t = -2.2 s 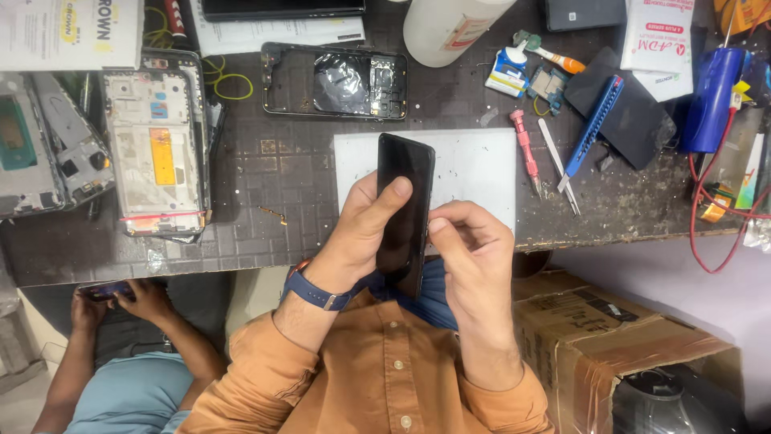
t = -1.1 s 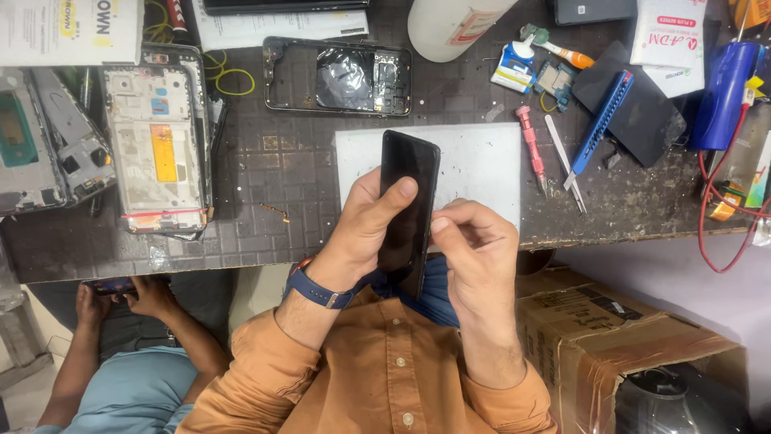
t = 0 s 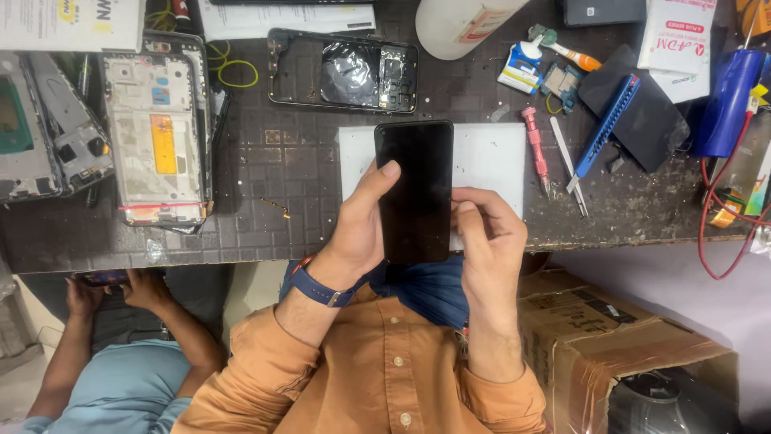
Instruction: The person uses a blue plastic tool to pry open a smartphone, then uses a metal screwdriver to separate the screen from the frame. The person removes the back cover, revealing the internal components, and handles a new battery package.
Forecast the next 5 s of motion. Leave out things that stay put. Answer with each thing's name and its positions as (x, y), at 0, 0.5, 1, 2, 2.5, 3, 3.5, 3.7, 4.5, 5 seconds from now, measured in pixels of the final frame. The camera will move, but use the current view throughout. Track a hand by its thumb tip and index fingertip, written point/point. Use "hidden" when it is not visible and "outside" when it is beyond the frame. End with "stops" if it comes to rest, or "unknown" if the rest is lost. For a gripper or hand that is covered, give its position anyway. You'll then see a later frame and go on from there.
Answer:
black smartphone: (416, 192) (419, 193) (406, 204) stops
left hand: (393, 162)/(427, 150) (392, 164)/(429, 158) (415, 178)/(425, 179) (415, 191)/(418, 192) (414, 192)/(418, 192) (415, 192)/(420, 192) (414, 191)/(418, 191) (417, 191)/(419, 194) (415, 191)/(419, 191) (417, 188)/(425, 188)
right hand: (462, 203)/(451, 193) (458, 204)/(453, 195) (445, 220)/(441, 214) (436, 221)/(432, 216) (435, 223)/(433, 218) (435, 223)/(434, 218) (435, 223)/(433, 217) (435, 223)/(434, 218) (435, 222)/(432, 217) (574, 170)/(603, 166)

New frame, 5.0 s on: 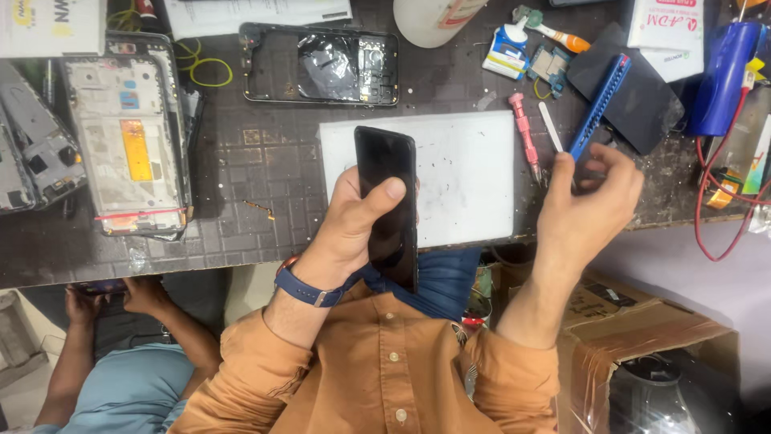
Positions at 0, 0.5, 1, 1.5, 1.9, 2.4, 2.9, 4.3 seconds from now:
black smartphone: (389, 207) (389, 207) (387, 207) (379, 207) (344, 217) (338, 214) (361, 208) (371, 205)
metal tweezers: (557, 145) (561, 148) (562, 161) (611, 174) (477, 235) (448, 250) (463, 232) (467, 207)
blue utility knife: (599, 110) (601, 112) (574, 111) stops
left hand: (400, 186)/(410, 184) (398, 182)/(410, 183) (395, 180)/(407, 177) (369, 181)/(392, 190) (301, 162)/(354, 189) (327, 157)/(347, 180) (325, 164)/(359, 182) (358, 162)/(377, 151)
right hand: (564, 158)/(593, 154) (589, 176)/(595, 179) (580, 191)/(577, 177) (599, 205)/(559, 208) (440, 234)/(435, 226) (407, 257)/(402, 244) (423, 237)/(430, 220) (427, 210)/(434, 204)

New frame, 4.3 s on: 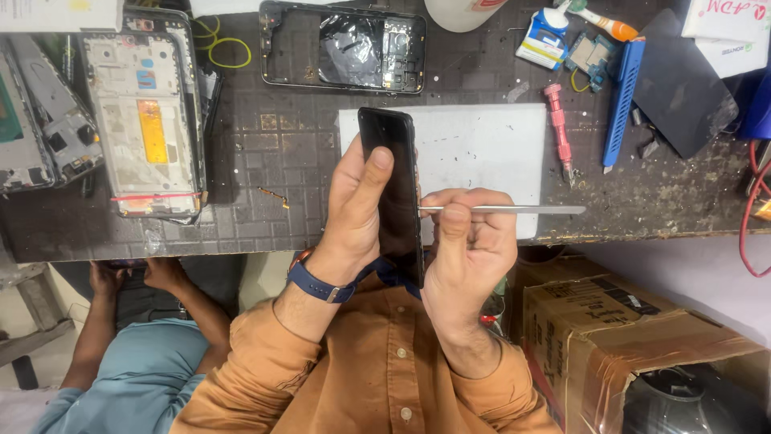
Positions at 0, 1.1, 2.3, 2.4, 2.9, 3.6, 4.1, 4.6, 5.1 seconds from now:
metal tweezers: (501, 210) (502, 207) (509, 213) (509, 211) (506, 211) (513, 220) (509, 214) (509, 212) (517, 222)
left hand: (382, 151)/(403, 139) (381, 153)/(402, 129) (384, 152)/(403, 127) (384, 152)/(403, 127) (385, 153)/(405, 130) (382, 152)/(400, 125) stops

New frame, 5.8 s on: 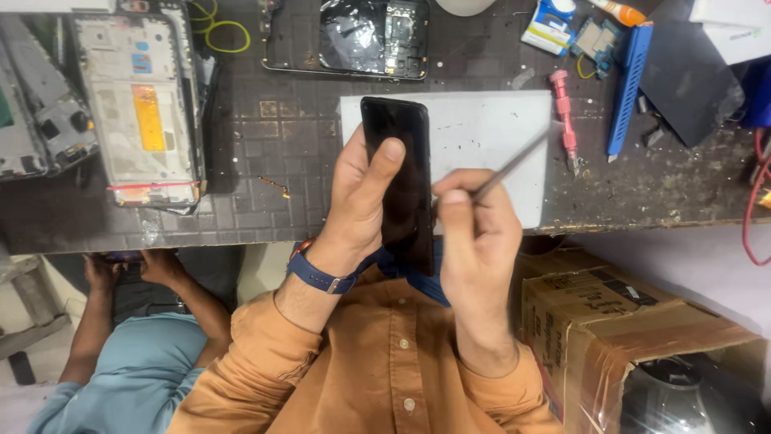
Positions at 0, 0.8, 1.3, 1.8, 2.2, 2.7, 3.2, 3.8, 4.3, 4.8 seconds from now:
right hand: (450, 191)/(441, 188) (441, 199)/(441, 205) (439, 200)/(442, 211) stops

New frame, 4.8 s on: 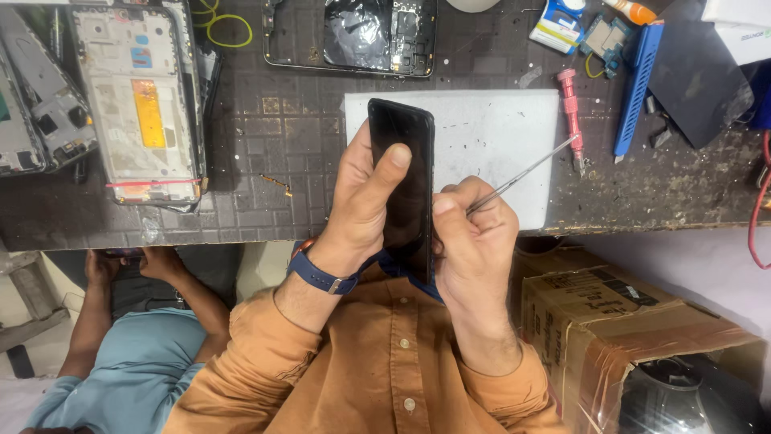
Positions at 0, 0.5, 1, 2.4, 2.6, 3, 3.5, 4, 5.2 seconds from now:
black smartphone: (404, 189) (404, 191) (404, 191) (405, 193) (406, 193) (406, 192) (406, 191) (405, 191) (413, 174)
metal tweezers: (507, 186) (505, 188) (506, 188) (505, 190) (504, 191) (504, 191) (505, 190) (505, 187) (582, 144)
right hand: (442, 199)/(446, 215) (441, 199)/(445, 217) (441, 201)/(445, 217) (442, 200)/(447, 218) (443, 200)/(448, 217) (444, 199)/(448, 215) (444, 197)/(448, 215) (443, 197)/(447, 214) (557, 156)/(523, 158)

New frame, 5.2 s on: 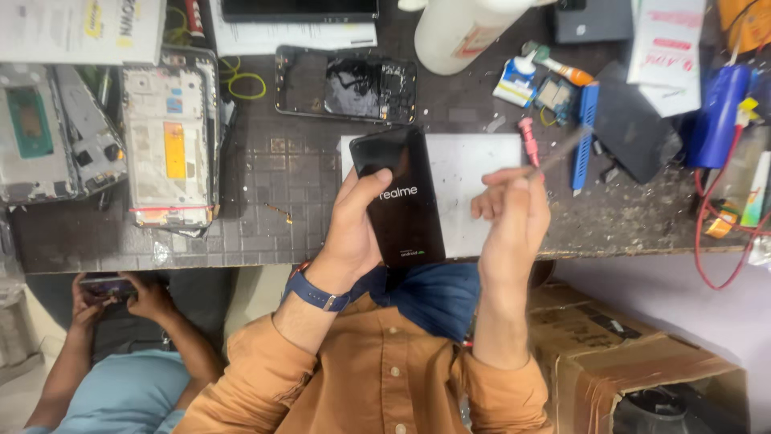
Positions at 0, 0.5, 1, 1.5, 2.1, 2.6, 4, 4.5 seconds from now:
black smartphone: (398, 197) (404, 195) (399, 174) (402, 183) (406, 193) (411, 192) stops
metal tweezers: (538, 169) (503, 139) (511, 106) (512, 118) (534, 129) (512, 114) (546, 145) (536, 105)
left hand: (386, 174)/(404, 144) (393, 168)/(409, 136) (380, 146)/(396, 122) unknown
right hand: (520, 179)/(492, 182) (501, 139)/(482, 156) (509, 125)/(486, 146) (527, 104)/(507, 101) (524, 146)/(530, 104) (529, 133)/(518, 117) (541, 130)/(543, 122) (534, 129)/(551, 115)

